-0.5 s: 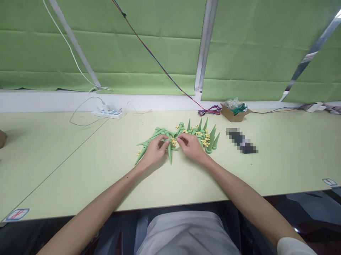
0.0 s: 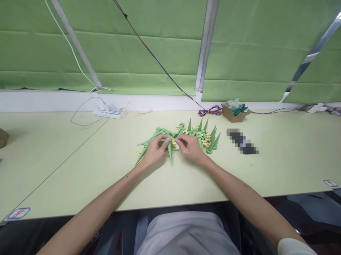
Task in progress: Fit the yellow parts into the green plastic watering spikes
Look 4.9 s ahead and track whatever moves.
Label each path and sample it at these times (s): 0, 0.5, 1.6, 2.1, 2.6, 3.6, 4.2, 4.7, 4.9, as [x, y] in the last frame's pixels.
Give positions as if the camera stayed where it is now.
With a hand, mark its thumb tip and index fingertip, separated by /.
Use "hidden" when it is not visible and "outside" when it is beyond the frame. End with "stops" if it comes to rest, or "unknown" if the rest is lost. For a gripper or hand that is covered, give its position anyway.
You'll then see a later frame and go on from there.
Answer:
green plastic watering spike: [170, 150] [171, 151] [172, 152] [172, 151] [173, 151] [171, 144] [171, 142] [172, 140] [172, 143]
left hand: [172, 139]/[170, 142] [174, 140]/[172, 142] [173, 142]/[172, 143] [172, 143]/[171, 145] [173, 145]/[172, 146] [172, 145]/[174, 144] [173, 145]/[174, 138] [165, 132]/[165, 148] [170, 135]/[170, 150]

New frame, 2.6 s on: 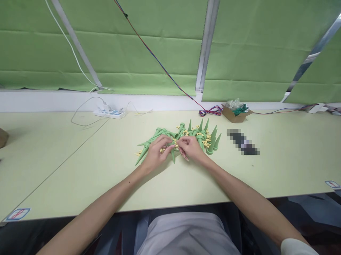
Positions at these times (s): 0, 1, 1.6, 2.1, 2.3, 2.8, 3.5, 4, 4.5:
green plastic watering spike: [173, 151] [172, 144] [172, 142] [173, 140] [172, 143] [172, 143] [175, 143] [175, 138] [177, 147]
left hand: [174, 145]/[173, 146] [172, 145]/[175, 145] [174, 146]/[175, 138] [165, 133]/[165, 148] [171, 135]/[171, 150] [175, 143]/[170, 152] [174, 146]/[176, 145] [171, 137]/[170, 146] [177, 141]/[177, 153]
right hand: [175, 142]/[179, 149] [175, 140]/[180, 147] [175, 140]/[181, 145] [176, 135]/[180, 141] [176, 136]/[178, 143] [174, 139]/[179, 146] [175, 138]/[181, 146] [180, 131]/[182, 139] [176, 136]/[179, 143]

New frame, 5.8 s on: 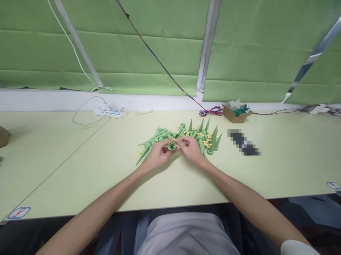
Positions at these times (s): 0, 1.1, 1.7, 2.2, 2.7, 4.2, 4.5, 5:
left hand: [178, 148]/[180, 147] [172, 136]/[173, 149] [174, 141]/[170, 152] [176, 143]/[172, 149] [177, 144]/[176, 142] [177, 145]/[172, 151] [178, 146]/[173, 146] [176, 146]/[174, 143]

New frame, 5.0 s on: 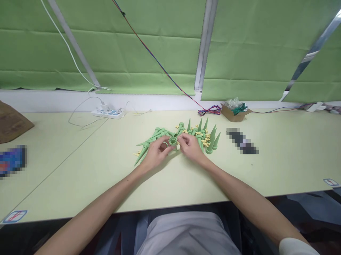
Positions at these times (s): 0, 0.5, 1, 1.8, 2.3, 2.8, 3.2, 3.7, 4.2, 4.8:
green plastic watering spike: [173, 142] [174, 139] [171, 145] [172, 142] [175, 140] [173, 143] [174, 148] [173, 142] [175, 140] [174, 144]
left hand: [175, 146]/[173, 142] [172, 141]/[171, 147] [172, 137]/[174, 151] [175, 146]/[172, 149] [176, 142]/[171, 143] [173, 137]/[176, 154] [177, 144]/[174, 153] [176, 146]/[169, 149] [174, 139]/[170, 147] [174, 141]/[175, 148]

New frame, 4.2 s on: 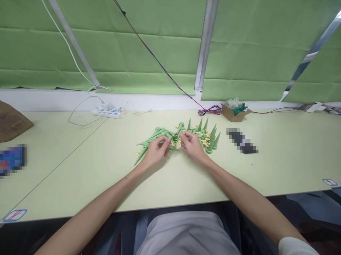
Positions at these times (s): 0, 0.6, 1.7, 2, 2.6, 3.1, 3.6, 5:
left hand: [174, 139]/[170, 147] [174, 141]/[175, 147] [175, 144]/[173, 139] [174, 138]/[172, 150] [175, 142]/[170, 152] [175, 147]/[167, 149] [170, 148]/[174, 147] [175, 140]/[173, 147]
right hand: [178, 133]/[181, 140] [176, 136]/[180, 144] [178, 133]/[181, 140] [179, 133]/[181, 139] [176, 136]/[180, 142] [176, 137]/[180, 144] [175, 138]/[181, 146] [173, 142]/[175, 147]

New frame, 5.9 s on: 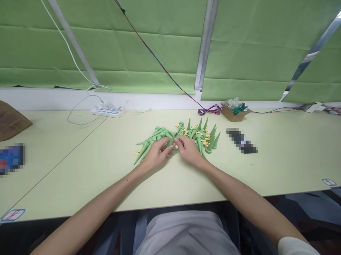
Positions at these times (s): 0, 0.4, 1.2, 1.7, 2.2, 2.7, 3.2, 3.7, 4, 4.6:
left hand: [175, 145]/[173, 147] [174, 147]/[178, 145] [175, 145]/[177, 145] [176, 146]/[176, 149] [177, 143]/[173, 149] [174, 141]/[176, 145] [175, 142]/[175, 146] [176, 147]/[170, 153] [175, 148]/[169, 154] [177, 145]/[172, 151]

